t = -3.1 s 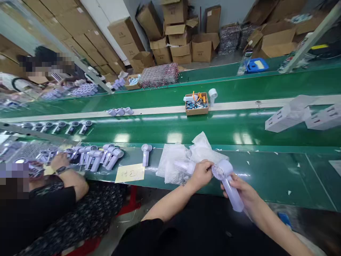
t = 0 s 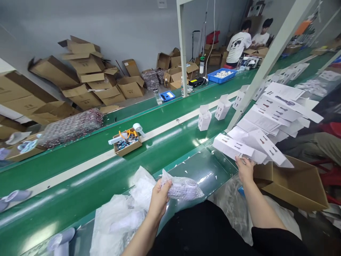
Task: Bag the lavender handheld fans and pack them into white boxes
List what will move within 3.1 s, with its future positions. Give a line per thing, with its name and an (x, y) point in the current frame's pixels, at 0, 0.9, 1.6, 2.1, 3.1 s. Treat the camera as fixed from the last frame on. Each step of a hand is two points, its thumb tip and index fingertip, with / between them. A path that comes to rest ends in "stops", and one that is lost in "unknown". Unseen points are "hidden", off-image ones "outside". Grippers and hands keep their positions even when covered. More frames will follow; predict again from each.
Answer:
lavender handheld fan: (184, 190) (210, 177) (211, 177) (204, 175) (195, 174)
bubble wrap bag: (181, 188) (210, 173) (211, 172) (203, 171) (194, 171)
white product box: (234, 148) (211, 182) (210, 182) (203, 179) (195, 177)
left hand: (172, 181)/(170, 182) (203, 164)/(202, 163) (206, 174)/(206, 172) (196, 167)/(198, 164) (184, 169)/(185, 168)
right hand: (235, 156)/(236, 157) (208, 187)/(213, 173) (205, 187)/(213, 175) (204, 187)/(206, 181) (198, 183)/(200, 178)

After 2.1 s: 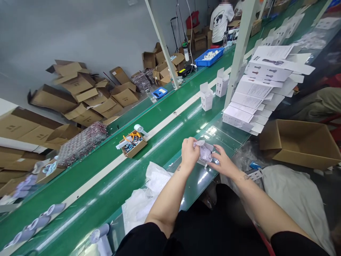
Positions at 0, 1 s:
lavender handheld fan: (206, 153) (198, 154)
bubble wrap bag: (205, 150) (197, 152)
white product box: (206, 157) (198, 158)
left hand: (197, 147)/(198, 144) (186, 152)/(187, 151)

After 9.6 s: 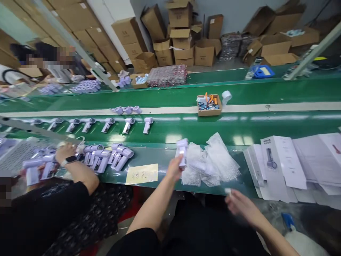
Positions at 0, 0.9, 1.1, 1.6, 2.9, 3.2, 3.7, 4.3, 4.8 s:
lavender handheld fan: (182, 152) (260, 197) (254, 194) (249, 209) (272, 218) (267, 217) (219, 178) (225, 167) (236, 168)
bubble wrap bag: (223, 161) (231, 160) (228, 160) (240, 177) (274, 215) (269, 217) (222, 178) (224, 165) (236, 166)
white product box: (280, 162) (280, 162) (280, 162) (280, 162) (280, 162) (280, 162) (282, 163) (246, 159) (242, 165)
left hand: (184, 155)/(186, 161) (240, 177)/(240, 178) (235, 175)/(235, 176) (243, 189)/(242, 183) (275, 208)/(272, 208) (275, 255)/(276, 194) (212, 166)/(207, 166) (209, 159)/(209, 159) (232, 175)/(237, 171)

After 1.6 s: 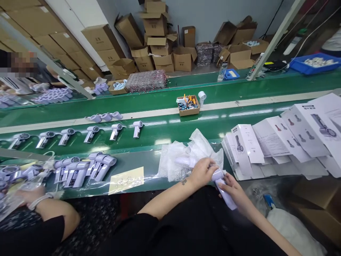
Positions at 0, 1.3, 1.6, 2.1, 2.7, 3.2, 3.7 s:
lavender handheld fan: (224, 188) (238, 189) (235, 189) (198, 167) (202, 156) (211, 156) (214, 152)
bubble wrap bag: (214, 162) (239, 186) (235, 188) (200, 166) (200, 154) (211, 153) (214, 150)
white product box: (245, 146) (245, 146) (245, 146) (246, 145) (219, 147) (217, 153) (218, 151)
left hand: (217, 171)/(216, 167) (238, 180)/(237, 180) (239, 216)/(237, 168) (188, 156)/(185, 157) (183, 149)/(185, 150) (206, 161)/(210, 156) (216, 157)/(213, 153)
right hand: (219, 181)/(221, 171) (241, 190)/(239, 177) (237, 176)/(238, 175) (258, 160)/(242, 157) (217, 150)/(214, 148) (216, 154)/(212, 154) (215, 154)/(214, 153)

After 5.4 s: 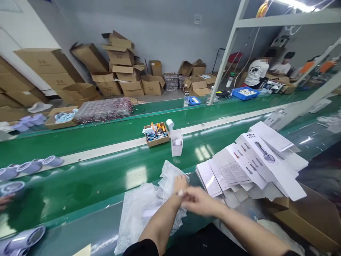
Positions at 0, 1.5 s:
right hand: (184, 200)/(182, 195) (157, 249)/(159, 244)

